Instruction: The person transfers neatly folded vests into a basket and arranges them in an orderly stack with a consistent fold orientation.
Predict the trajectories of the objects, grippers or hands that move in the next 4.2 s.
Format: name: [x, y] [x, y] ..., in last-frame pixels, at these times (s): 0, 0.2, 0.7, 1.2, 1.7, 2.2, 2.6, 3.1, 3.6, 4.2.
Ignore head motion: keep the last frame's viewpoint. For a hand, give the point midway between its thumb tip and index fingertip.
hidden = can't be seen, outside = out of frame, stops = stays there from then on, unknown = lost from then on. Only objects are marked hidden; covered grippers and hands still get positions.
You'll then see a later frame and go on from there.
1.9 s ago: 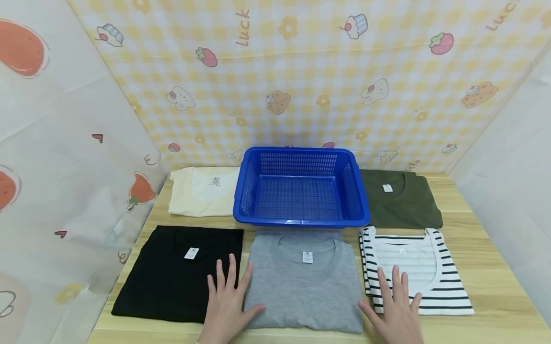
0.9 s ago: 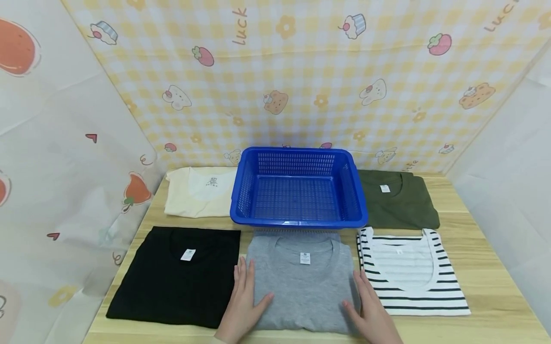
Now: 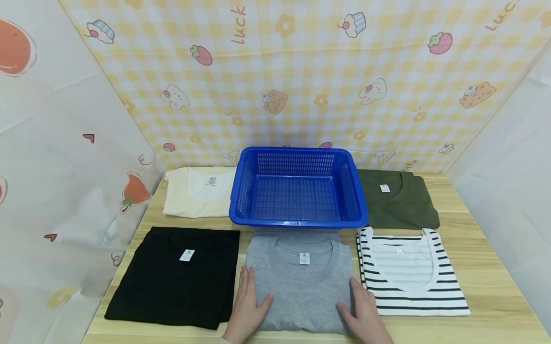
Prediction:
right hand: [344, 293] [343, 293] [344, 290] [344, 287] [344, 285] [344, 285] [343, 285] [340, 284] stops

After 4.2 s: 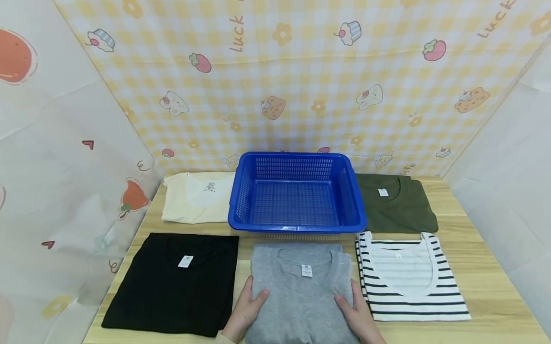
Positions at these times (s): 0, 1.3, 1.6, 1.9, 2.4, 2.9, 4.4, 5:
folded gray vest: [302, 296] [303, 300] [303, 301] [302, 301] [303, 299] [304, 294] [302, 245] [300, 226]
left hand: [258, 282] [256, 283] [256, 283] [255, 285] [253, 285] [252, 279] [252, 230] [252, 211]
right hand: [338, 286] [342, 290] [344, 291] [344, 291] [347, 291] [349, 286] [343, 235] [340, 217]

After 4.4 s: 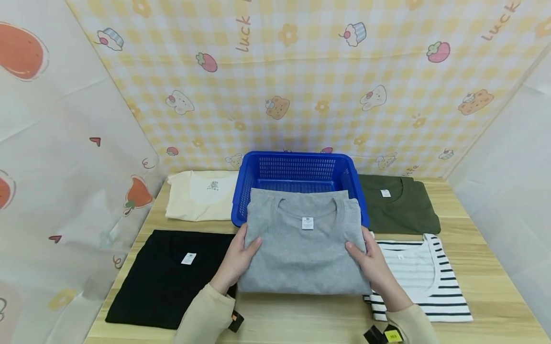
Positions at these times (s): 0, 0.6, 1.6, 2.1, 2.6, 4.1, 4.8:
folded gray vest: [305, 244] [303, 225] [300, 201] [299, 192] [299, 190] [297, 199] [297, 202]
left hand: [256, 228] [256, 209] [256, 185] [256, 176] [259, 174] [265, 183] [263, 188]
right hand: [346, 234] [343, 216] [337, 190] [333, 181] [330, 177] [323, 186] [321, 190]

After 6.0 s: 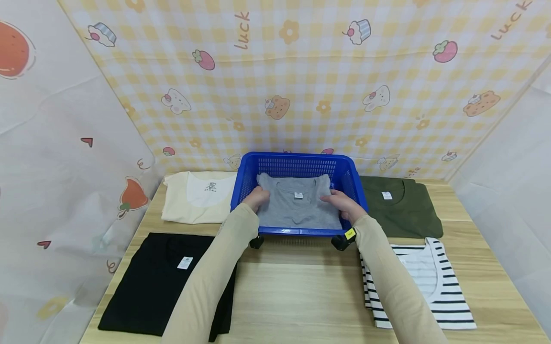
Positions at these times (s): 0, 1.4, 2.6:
left hand: [260, 192] [261, 191] [287, 193]

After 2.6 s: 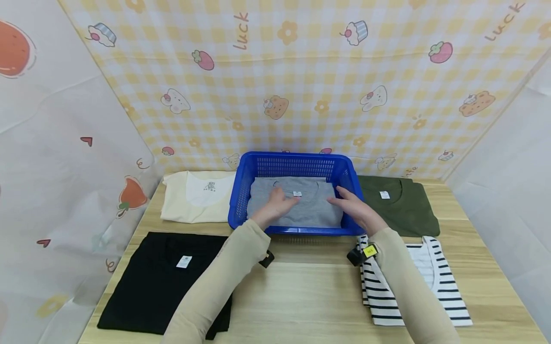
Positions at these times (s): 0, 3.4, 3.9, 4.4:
folded black-and-white striped vest: [418, 276] [408, 287] [407, 291] [406, 296]
left hand: [286, 192] [373, 277] [374, 281] [373, 285]

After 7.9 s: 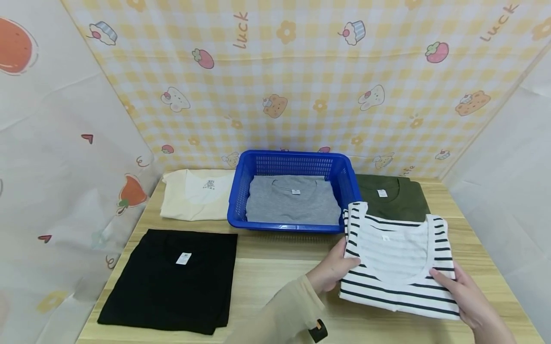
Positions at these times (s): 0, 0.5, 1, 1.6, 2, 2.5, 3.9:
folded black-and-white striped vest: [398, 264] [376, 241] [354, 227] [333, 214] [320, 207] [309, 200] [296, 190]
left hand: [357, 248] [337, 232] [317, 219] [295, 205] [282, 199] [271, 193] [262, 179]
right hand: [431, 263] [408, 240] [383, 221] [362, 206] [349, 198] [337, 192] [322, 180]

